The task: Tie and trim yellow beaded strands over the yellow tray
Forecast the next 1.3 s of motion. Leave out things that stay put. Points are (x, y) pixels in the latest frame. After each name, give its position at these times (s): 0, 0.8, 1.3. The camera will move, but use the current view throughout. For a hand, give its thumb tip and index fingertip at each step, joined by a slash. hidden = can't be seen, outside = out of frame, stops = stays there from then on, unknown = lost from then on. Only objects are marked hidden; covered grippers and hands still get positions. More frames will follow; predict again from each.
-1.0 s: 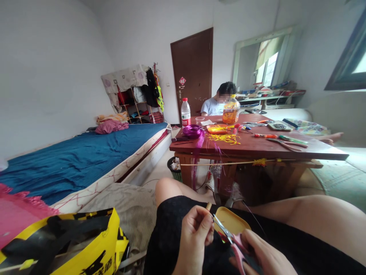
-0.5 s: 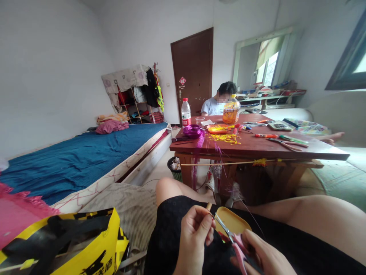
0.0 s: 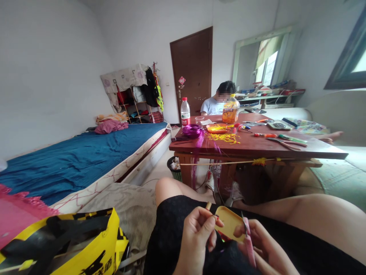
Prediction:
pink-handled scissors: (248, 237) (250, 228) (249, 228)
yellow beaded strand: (216, 218) (231, 230) (230, 232)
left hand: (216, 216)/(213, 223) (234, 231)/(226, 237) (227, 230)/(229, 239)
right hand: (238, 242)/(237, 234) (236, 229)/(243, 225) (237, 229)/(241, 225)

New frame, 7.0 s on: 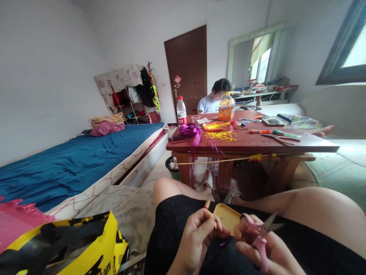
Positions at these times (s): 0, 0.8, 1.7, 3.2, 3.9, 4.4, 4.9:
pink-handled scissors: (261, 233) (260, 207) (265, 197) (257, 208) (251, 217) (247, 219) (247, 218)
left hand: (217, 218)/(219, 229) (225, 210)/(224, 220) (228, 211)/(226, 206) (238, 221)/(238, 213) (235, 221)/(237, 227) stops
right hand: (238, 238)/(239, 235) (241, 211)/(250, 208) (248, 201)/(256, 198) (243, 212)/(248, 210) (238, 223)/(246, 216) (236, 226)/(246, 220) (236, 224)/(246, 219)

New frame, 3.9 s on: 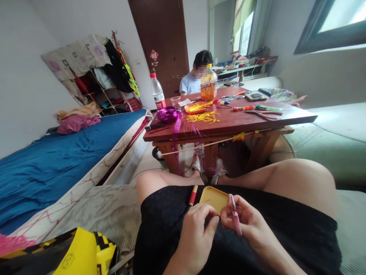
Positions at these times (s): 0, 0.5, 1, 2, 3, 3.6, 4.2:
pink-handled scissors: (234, 212) (230, 213) (231, 212) (239, 206) (228, 220) (229, 219) (230, 224)
yellow beaded strand: (220, 217) (219, 218) (220, 218) (222, 218) (214, 222) (213, 233) (215, 237)
left hand: (218, 217)/(221, 223) (217, 218)/(222, 224) (217, 217)/(223, 224) (223, 217)/(222, 217) (216, 214)/(217, 222) (218, 217)/(218, 226) (220, 225)/(221, 232)
right hand: (221, 224)/(230, 210) (219, 223)/(230, 213) (219, 222)/(230, 213) (223, 220)/(226, 209) (232, 229)/(237, 226) (238, 220)/(237, 219) (243, 225)/(240, 224)

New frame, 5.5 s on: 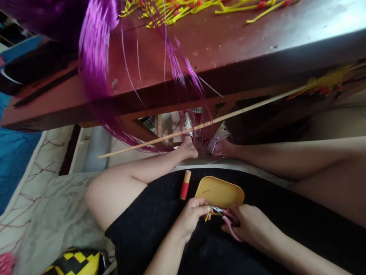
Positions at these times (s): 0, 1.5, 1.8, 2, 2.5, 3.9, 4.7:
pink-handled scissors: (222, 213) (232, 215) (234, 207) (238, 205) (237, 211) (229, 208) (246, 217)
yellow beaded strand: (208, 215) (210, 217) (214, 219) (223, 214) (222, 217) (216, 219) (223, 226)
left hand: (213, 209)/(213, 214) (218, 211)/(213, 213) (219, 210)/(217, 214) (222, 212)/(223, 215) (220, 212)/(219, 216) (221, 216)/(225, 226) (222, 214)/(225, 228)
right hand: (228, 223)/(234, 226) (234, 229)/(244, 229) (228, 221)/(240, 221) (220, 220)/(228, 214) (221, 223)/(232, 214) (222, 215)/(230, 206) (227, 213)/(244, 211)

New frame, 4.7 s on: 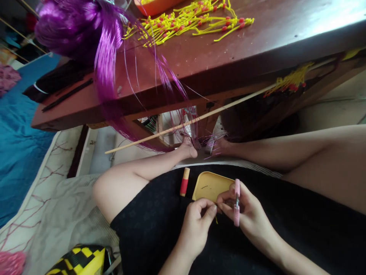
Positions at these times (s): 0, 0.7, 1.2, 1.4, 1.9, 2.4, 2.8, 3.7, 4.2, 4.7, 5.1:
pink-handled scissors: (237, 203) (226, 210) (228, 209) (229, 209) (227, 207) (225, 199) (230, 207) (230, 209) (228, 207) (226, 207) (225, 207)
yellow beaded strand: (216, 214) (212, 206) (211, 205) (212, 205) (211, 205) (210, 201) (210, 200) (211, 200) (211, 201) (209, 203) (209, 206)
left hand: (216, 204)/(219, 216) (214, 204)/(218, 213) (213, 206)/(218, 214) (213, 205)/(218, 212) (212, 205)/(217, 212) (209, 196)/(210, 205) (209, 197)/(212, 205) (210, 199)/(213, 205) (209, 200)/(211, 207) (212, 204)/(215, 211) (214, 207)/(216, 213)
right hand: (219, 201)/(235, 199) (229, 211)/(234, 214) (232, 211)/(234, 212) (232, 209)/(235, 211) (234, 207)/(236, 212) (225, 209)/(235, 214) (232, 217)/(240, 219) (232, 220)/(244, 224) (232, 214)/(240, 219) (229, 213)/(236, 216) (230, 213)/(232, 212)

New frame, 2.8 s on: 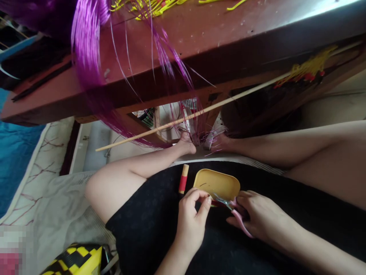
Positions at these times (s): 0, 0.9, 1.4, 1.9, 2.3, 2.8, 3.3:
pink-handled scissors: (231, 206) (232, 208) (230, 206) (227, 206) (226, 206) (226, 204) (224, 201)
yellow beaded strand: (210, 199) (211, 199) (211, 199) (209, 202) (209, 204) (208, 214) (206, 210)
left hand: (209, 196)/(212, 204) (210, 198)/(213, 204) (209, 198)/(211, 205) (213, 202)/(215, 210) (214, 206)/(216, 212) (215, 205)/(215, 209) (213, 200)/(211, 206)
right hand: (231, 214)/(239, 216) (232, 217)/(244, 221) (231, 211)/(239, 217) (228, 210)/(236, 213) (230, 210)/(231, 210) (228, 205)/(231, 207) (225, 209)/(232, 209)

